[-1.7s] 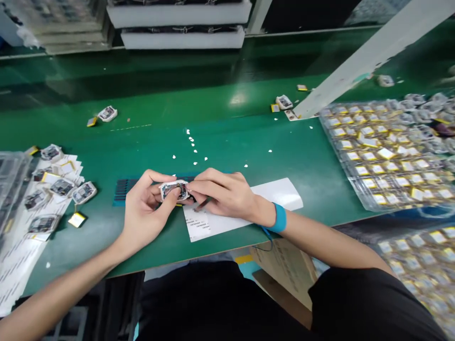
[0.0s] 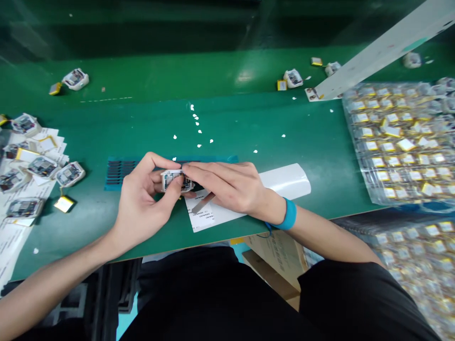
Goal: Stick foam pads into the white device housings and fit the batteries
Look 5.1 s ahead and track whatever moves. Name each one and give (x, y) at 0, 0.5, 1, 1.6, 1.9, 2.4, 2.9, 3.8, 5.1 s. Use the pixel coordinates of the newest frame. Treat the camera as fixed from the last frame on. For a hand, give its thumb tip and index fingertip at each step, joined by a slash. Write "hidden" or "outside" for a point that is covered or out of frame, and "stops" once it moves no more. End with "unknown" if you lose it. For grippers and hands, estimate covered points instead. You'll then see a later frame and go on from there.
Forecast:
white device housing with circuit board and wired battery: (177, 181) (181, 193) (190, 222) (186, 209) (184, 202) (181, 192) (191, 196) (184, 188) (197, 193)
metal tweezers: (203, 203) (209, 190) (241, 163) (217, 169) (210, 167) (243, 132) (228, 154) (248, 141) (239, 160)
small white sticker: hidden hidden hidden hidden hidden (196, 172) (185, 191) hidden hidden
left hand: (190, 179)/(178, 172) (187, 184)/(175, 188) (195, 218)/(203, 217) (190, 214)/(197, 221) (189, 213)/(194, 220) (192, 191)/(197, 187) (199, 211)/(211, 191) (187, 186)/(197, 176) (192, 189)/(201, 187)
right hand: (197, 180)/(184, 171) (189, 183)/(183, 183) (219, 146)/(207, 177) (194, 159)/(207, 191) (190, 165)/(205, 193) (219, 122)/(217, 147) (201, 148)/(207, 173) (221, 133)/(216, 158) (219, 168)/(223, 179)

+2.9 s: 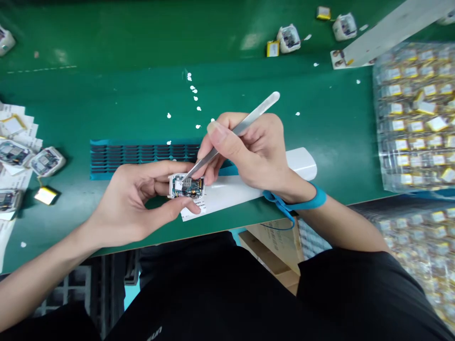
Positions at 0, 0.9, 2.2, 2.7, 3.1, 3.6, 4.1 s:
white device housing with circuit board and wired battery: (187, 187) (179, 177) (195, 181) (204, 198) (162, 136) (149, 142) (153, 141)
metal tweezers: (233, 134) (262, 115) (244, 143) (260, 125) (246, 175) (216, 196) (213, 201)
black foam pad strip: hidden hidden hidden (194, 114) (165, 124) hidden hidden
left hand: (196, 202)/(210, 180) (183, 175)/(194, 163) (189, 177)/(199, 175) (194, 196)/(199, 202) (163, 134)/(168, 145) (155, 143)/(138, 150) (164, 146)/(153, 133)
right hand: (197, 126)/(206, 160) (225, 105)/(217, 141) (220, 153)/(224, 166) (221, 131)/(209, 129) (201, 170)/(205, 188) (179, 184)/(175, 188) (192, 191)/(178, 184)

